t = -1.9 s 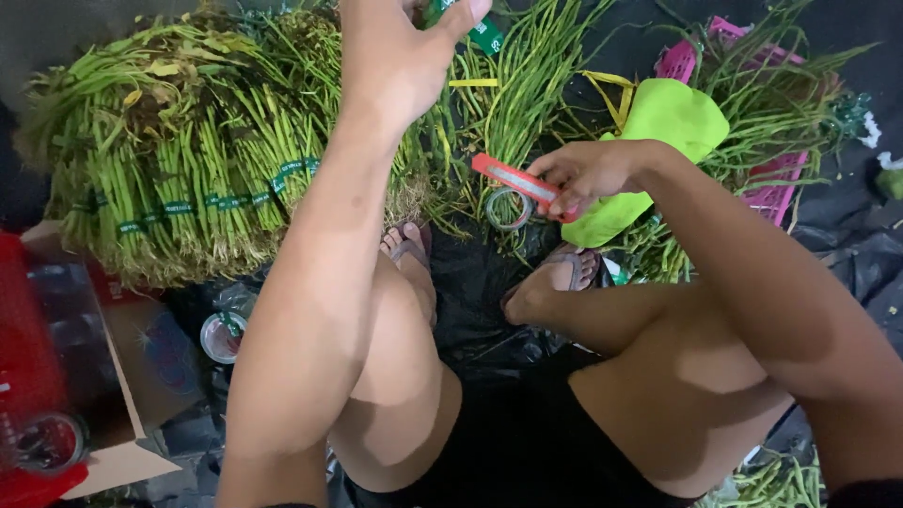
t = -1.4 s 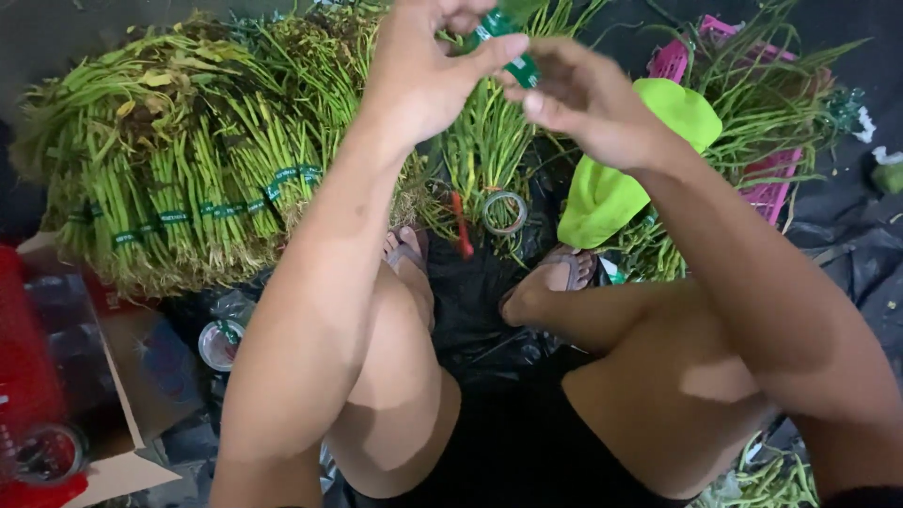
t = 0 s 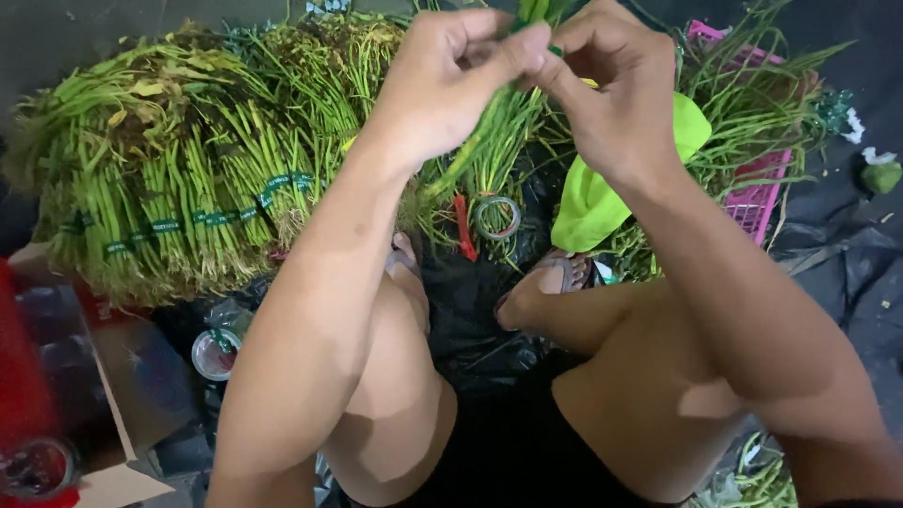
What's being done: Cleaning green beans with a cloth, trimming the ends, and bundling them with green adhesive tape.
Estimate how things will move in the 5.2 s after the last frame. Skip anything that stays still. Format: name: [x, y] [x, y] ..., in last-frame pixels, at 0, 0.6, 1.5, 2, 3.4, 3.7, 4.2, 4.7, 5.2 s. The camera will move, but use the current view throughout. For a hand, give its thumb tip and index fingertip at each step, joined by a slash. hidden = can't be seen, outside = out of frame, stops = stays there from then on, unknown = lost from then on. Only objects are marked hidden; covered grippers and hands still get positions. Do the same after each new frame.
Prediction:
taped bunch of long green beans: [497, 110] [506, 103] [459, 74] [462, 77] [502, 26] [473, 50] [543, 100] [560, 48] [570, 53]
lime green cloth: [610, 190] [610, 190] [610, 190] [624, 154] [438, 164] [568, 208] hidden hidden hidden
left hand: [547, 44]/[551, 56] [538, 32]/[543, 62] [511, 71]/[488, 97] [517, 99]/[477, 117] [559, 76]/outside [548, 111]/[517, 58] [602, 159]/[583, 111] [585, 63]/[582, 14] [602, 86]/outside
right hand: [522, 55]/[532, 65] [539, 48]/[551, 67] [642, 50]/[663, 51] [671, 152]/[683, 164] [567, 51]/outside [552, 73]/[576, 27] [648, 22]/[619, 30] [575, 57]/[565, 34] outside/[606, 11]

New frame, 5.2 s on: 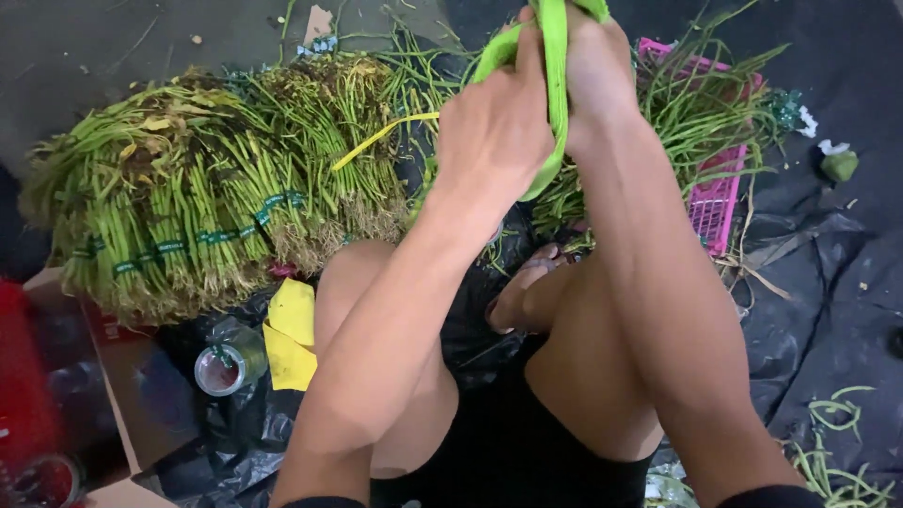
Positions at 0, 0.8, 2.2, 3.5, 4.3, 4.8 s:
taped bunch of long green beans: [506, 56] [520, 61] [476, 235] [453, 95] [407, 131] [324, 109]
lime green cloth: [553, 85] [545, 103] [481, 147] [571, 180] [649, 204] [613, 131]
left hand: [537, 82]/[520, 7] [527, 79]/[518, 52] [481, 3]/[510, 33] [303, 20]/[309, 30] [176, 88]/[158, 59] [245, 44]/[251, 42]
right hand: [535, 4]/[529, 20] outside/[552, 12] [474, 48]/[467, 81] [571, 152]/[628, 158] [690, 137]/[736, 125] [669, 65]/[683, 80]

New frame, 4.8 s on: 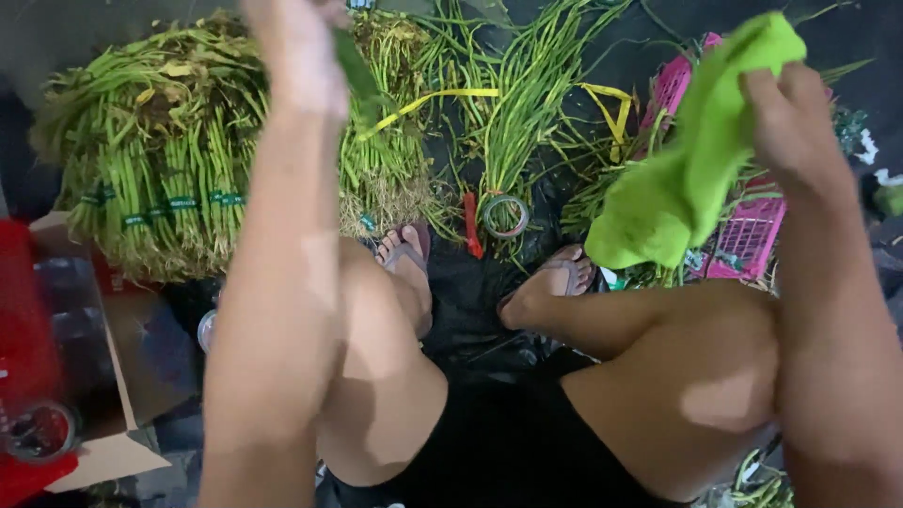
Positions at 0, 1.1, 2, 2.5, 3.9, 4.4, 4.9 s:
taped bunch of long green beans: [361, 82] [444, 129] [441, 52] [455, 94] [619, 4] [637, 9] [611, 37]
lime green cloth: [694, 152] [490, 132] [555, 168] [677, 206] [589, 129] [602, 122] [636, 81]
left hand: outside outside outside [207, 18]/outside [619, 41]/[612, 49] [635, 40]/[624, 46] [589, 57]/[583, 86]
right hand: [753, 76]/[766, 95] [478, 56]/[469, 75] [493, 115]/[561, 111] [665, 151]/[734, 177] outside outside outside

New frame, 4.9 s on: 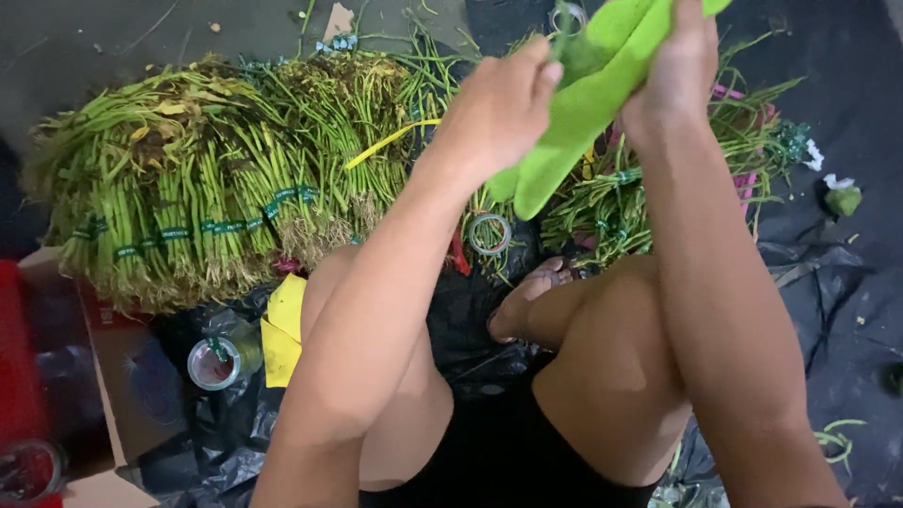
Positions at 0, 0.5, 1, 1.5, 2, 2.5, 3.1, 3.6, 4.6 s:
taped bunch of long green beans: [567, 59] [547, 83] [518, 97] [585, 72] [455, 159] [529, 68] [554, 72] [520, 61] [520, 99]
lime green cloth: [593, 96] [562, 121] [552, 133] [552, 144] [579, 19] [593, 38] [593, 118] [627, 106] [571, 144]
left hand: [550, 77]/[547, 101] [583, 15]/[578, 32] [566, 22]/[551, 54] [601, 44]/[584, 71] [580, 33]/[566, 58] [570, 36]/[564, 51] [601, 48]/[603, 22] [563, 28]/[568, 8] [546, 94]/[553, 58]
right hand: outside outside/[592, 23] outside/[555, 32] outside/[620, 28] outside [593, 13]/outside [624, 14]/[607, 18] [685, 22]/outside [614, 58]/[597, 36]

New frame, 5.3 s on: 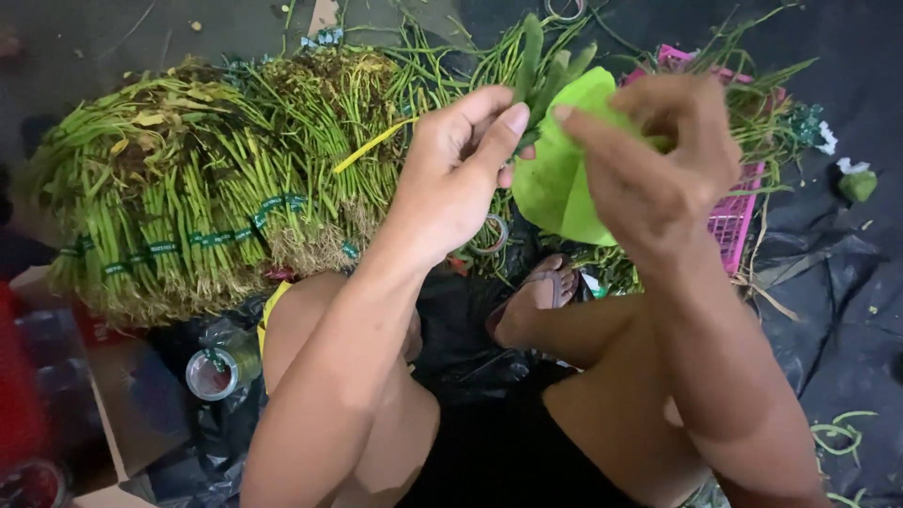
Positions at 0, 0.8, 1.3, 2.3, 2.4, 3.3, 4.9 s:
taped bunch of long green beans: [531, 124] [501, 142] [511, 126] [531, 144] [538, 141] [433, 123] hidden
lime green cloth: [567, 167] [536, 182] [565, 171] [567, 170] [572, 163] [517, 182] [478, 268]
left hand: [521, 120]/[538, 116] [502, 127]/[520, 118] [508, 136]/[527, 116] [518, 149]/[528, 133] [514, 152]/[535, 132] [488, 82]/[489, 99] [528, 200]/[501, 120]
right hand: [615, 91]/[572, 110] [535, 106]/[571, 125] [606, 94]/[567, 115] [594, 81]/[546, 104] [600, 64]/[570, 75] [552, 129]/[568, 150] unknown

